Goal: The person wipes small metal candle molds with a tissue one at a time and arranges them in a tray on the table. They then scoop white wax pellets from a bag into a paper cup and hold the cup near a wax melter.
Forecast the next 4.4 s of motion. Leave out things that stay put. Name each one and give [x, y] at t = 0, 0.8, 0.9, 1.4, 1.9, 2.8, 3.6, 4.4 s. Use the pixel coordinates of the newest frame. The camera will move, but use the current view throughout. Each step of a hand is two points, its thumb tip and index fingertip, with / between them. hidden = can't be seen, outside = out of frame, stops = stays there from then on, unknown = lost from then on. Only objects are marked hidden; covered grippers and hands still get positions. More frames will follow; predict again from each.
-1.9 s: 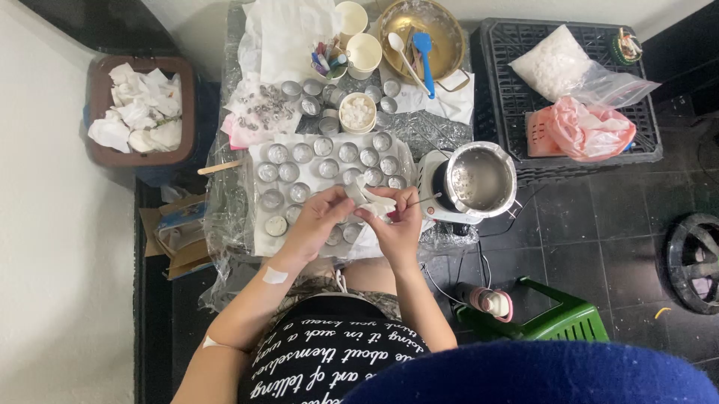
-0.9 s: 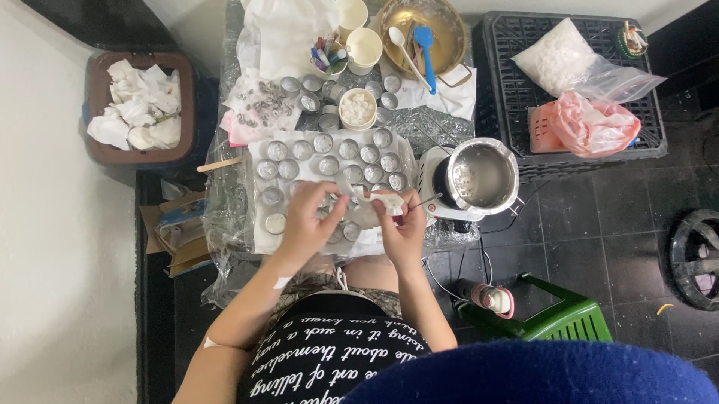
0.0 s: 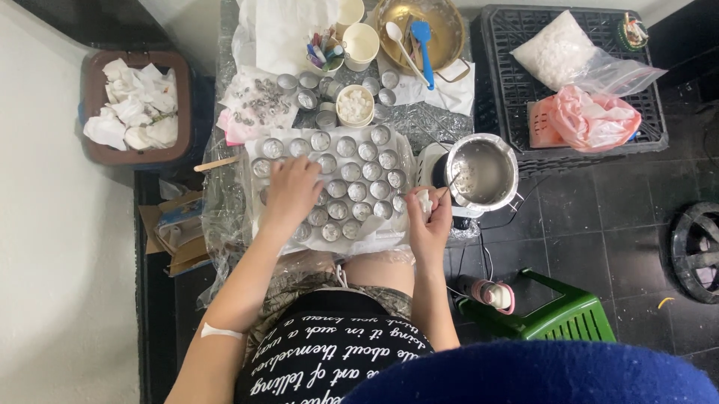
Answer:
crumpled white tissue: [424, 203] [371, 206] [369, 207] [374, 188] [376, 188] [372, 210] [374, 213] [355, 214]
thin metal tweezers: [446, 191] hidden hidden hidden hidden hidden [369, 201] [343, 205]
small metal candle mold: [357, 191] [357, 191] [357, 191] [361, 194] [356, 198] [350, 196] [327, 160] hidden
left hand: [321, 183]/[319, 173] [353, 186]/[347, 186] [353, 185]/[348, 185] [359, 192]/[356, 187] [356, 217]/[354, 185] [350, 211]/[349, 184] [334, 193]/[335, 166] [337, 191]/[333, 188]
right hand: [410, 196]/[428, 206] [354, 203]/[377, 209] [352, 204]/[376, 210] [368, 193]/[378, 207] [371, 196]/[375, 210] [355, 209]/[382, 211] [360, 214]/[385, 217] [353, 217]/[346, 206]

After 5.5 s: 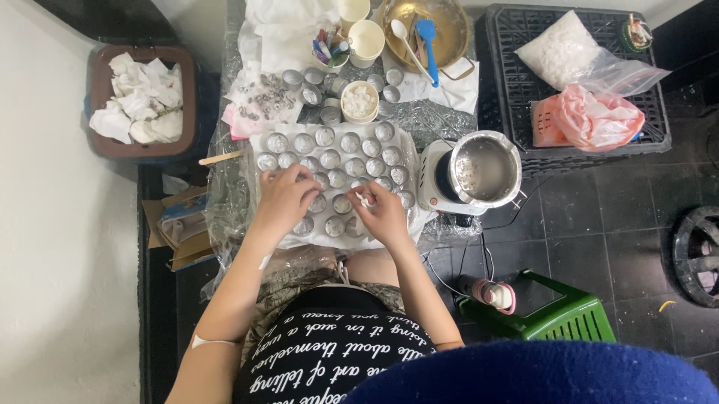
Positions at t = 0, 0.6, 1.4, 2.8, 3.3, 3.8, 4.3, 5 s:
crumpled white tissue: [364, 199] [341, 184] [362, 181] [382, 214] [382, 221] [376, 207] [334, 213] [339, 206]
thin metal tweezers: [357, 193] [340, 171] [357, 175] [365, 198] [350, 200] [335, 202] [319, 204] [326, 201]
small metal candle mold: hidden hidden [342, 204] [354, 190] [357, 197] [350, 197] [294, 204] hidden
left hand: [316, 195]/[317, 191] [319, 203]/[320, 195] [317, 197]/[313, 172] [319, 190]/[312, 187] [353, 218]/[347, 186] [352, 212]/[347, 183] [296, 213]/[293, 201] [302, 210]/[300, 198]
right hand: [351, 199]/[374, 205] [329, 186]/[338, 177] [348, 176]/[358, 176] [373, 190]/[374, 194] [374, 196]/[368, 180] [361, 211]/[385, 209] [337, 212]/[329, 204] [329, 215]/[344, 207]

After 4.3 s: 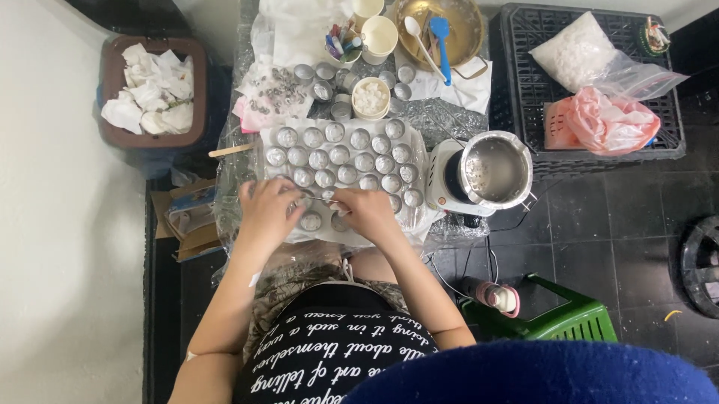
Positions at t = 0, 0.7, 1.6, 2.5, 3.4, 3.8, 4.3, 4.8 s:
crumpled white tissue: [340, 210] [346, 203] [404, 226] [355, 230] [371, 209] [378, 220] [372, 225] [366, 226]
thin metal tweezers: [326, 201] [333, 197] [388, 205] [344, 228] hidden hidden hidden hidden
small metal candle mold: [340, 222] [340, 222] [379, 196] hidden hidden hidden hidden hidden
small metal candle mold: hidden hidden hidden [339, 223] [346, 205] [350, 201] [345, 202] [341, 202]
left hand: [303, 209]/[300, 196] [308, 206]/[307, 194] [351, 209]/[351, 205] [319, 221]/[312, 211] [330, 211]/[337, 204] [330, 204]/[341, 189] [345, 219]/[333, 184] [340, 218]/[329, 185]
right hand: [343, 209]/[336, 200] [336, 212]/[351, 205] [398, 196]/[399, 194] [347, 233]/[346, 226] [356, 210]/[379, 213] [364, 209]/[382, 208] [360, 207]/[376, 211] [355, 213]/[375, 214]

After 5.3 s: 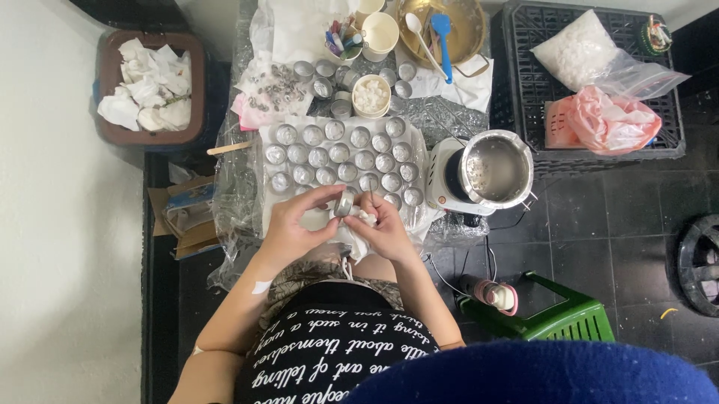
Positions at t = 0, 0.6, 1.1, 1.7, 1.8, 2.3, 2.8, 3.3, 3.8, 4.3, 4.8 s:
crumpled white tissue: [357, 230] [350, 224] [348, 222] [344, 215] [328, 208] [361, 187] [363, 175] [397, 167] [389, 173] [379, 178] [347, 179]
small metal candle mold: [345, 202] [331, 202] [325, 205] [329, 203] [331, 202] [341, 196] [348, 199] [311, 216] stops
small metal candle mold: hidden hidden hidden hidden hidden hidden hidden [305, 194] [304, 193] [310, 179] [334, 189]
left hand: [337, 220]/[340, 185] [325, 214]/[329, 189] [327, 222]/[326, 191] [334, 207]/[341, 200] [327, 203]/[336, 199] [343, 211]/[342, 202] [348, 214]/[346, 206] [315, 229]/[313, 218] [299, 206]/[301, 183] [305, 196]/[304, 180] [342, 203]/[340, 195]
right hand: [347, 222]/[371, 219] [338, 212]/[359, 211] [335, 215]/[356, 214] [342, 217]/[358, 215] [330, 215]/[349, 214] [360, 198]/[366, 187] [364, 193]/[373, 200] [393, 182]/[406, 183] [390, 186]/[405, 195] [386, 187]/[403, 195] [352, 202]/[370, 211]

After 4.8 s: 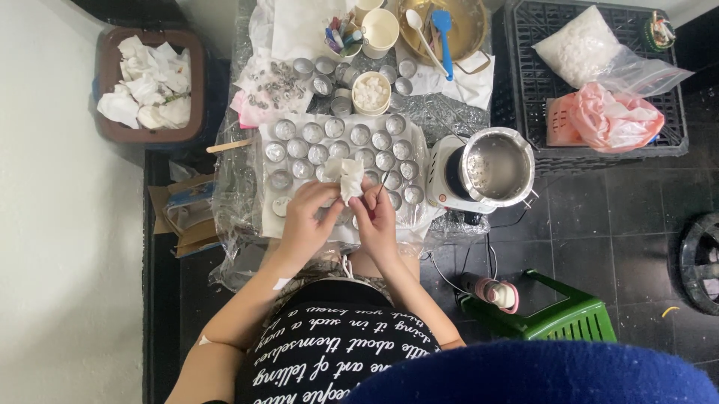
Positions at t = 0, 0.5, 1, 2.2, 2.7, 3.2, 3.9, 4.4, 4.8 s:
crumpled white tissue: [347, 176] [345, 185] [367, 172] [383, 170] [382, 170] [378, 174] [377, 175] [372, 174] [370, 176]
small metal candle mold: [334, 186] [339, 188] [345, 190] [303, 197] hidden hidden hidden hidden hidden
left hand: [342, 201]/[340, 192] [332, 201]/[343, 198] [342, 207]/[345, 199] [316, 202]/[308, 193] [313, 184]/[305, 183] [310, 193]/[304, 162] [301, 179]/[306, 168] [308, 188]/[307, 178] [324, 190]/[321, 184]
right hand: [352, 199]/[370, 208] [351, 204]/[381, 216] [377, 196]/[388, 204] [393, 185]/[413, 195] [393, 184]/[412, 196] [392, 185]/[411, 196] [390, 185]/[410, 195] [385, 187]/[405, 196] [384, 187]/[404, 197]

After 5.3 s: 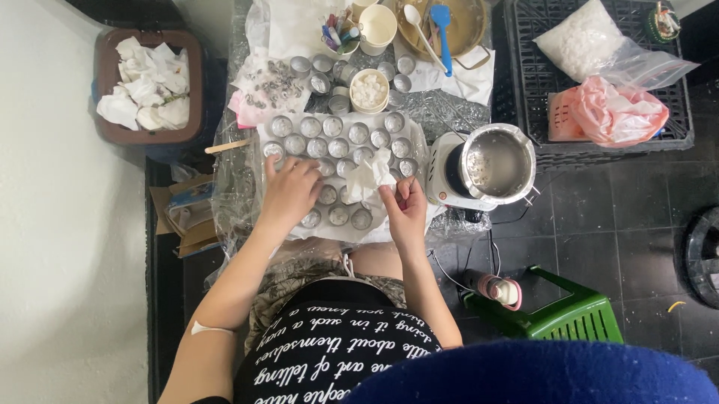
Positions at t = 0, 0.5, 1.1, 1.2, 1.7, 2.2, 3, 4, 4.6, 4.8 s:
crumpled white tissue: [368, 175] [368, 176] [369, 177] [372, 176] [335, 185] [361, 185] [374, 231] [370, 251] [404, 254] [422, 253]
thin metal tweezers: hidden hidden hidden hidden hidden hidden [367, 197] [368, 206] [399, 196] [425, 200]
small metal candle mold: hidden [301, 167] [307, 164] [318, 170] [333, 181] [348, 193] [348, 192] [362, 194] [396, 178] [423, 183]
left hand: [319, 184]/[318, 179] [298, 174]/[297, 168] [308, 180]/[306, 176] [306, 182]/[310, 175] [341, 212]/[340, 196] [335, 202]/[343, 198] [338, 201]/[344, 197] [349, 209]/[353, 200] [381, 191]/[384, 183] [408, 191]/[412, 184]
right hand: [383, 187]/[402, 197] [383, 189]/[401, 197] [382, 188]/[402, 197] [386, 187]/[405, 196] [350, 210]/[372, 215] [377, 197]/[399, 204] [386, 205]/[386, 220] [376, 208]/[369, 225] [411, 205]/[402, 223] [434, 202]/[421, 221]

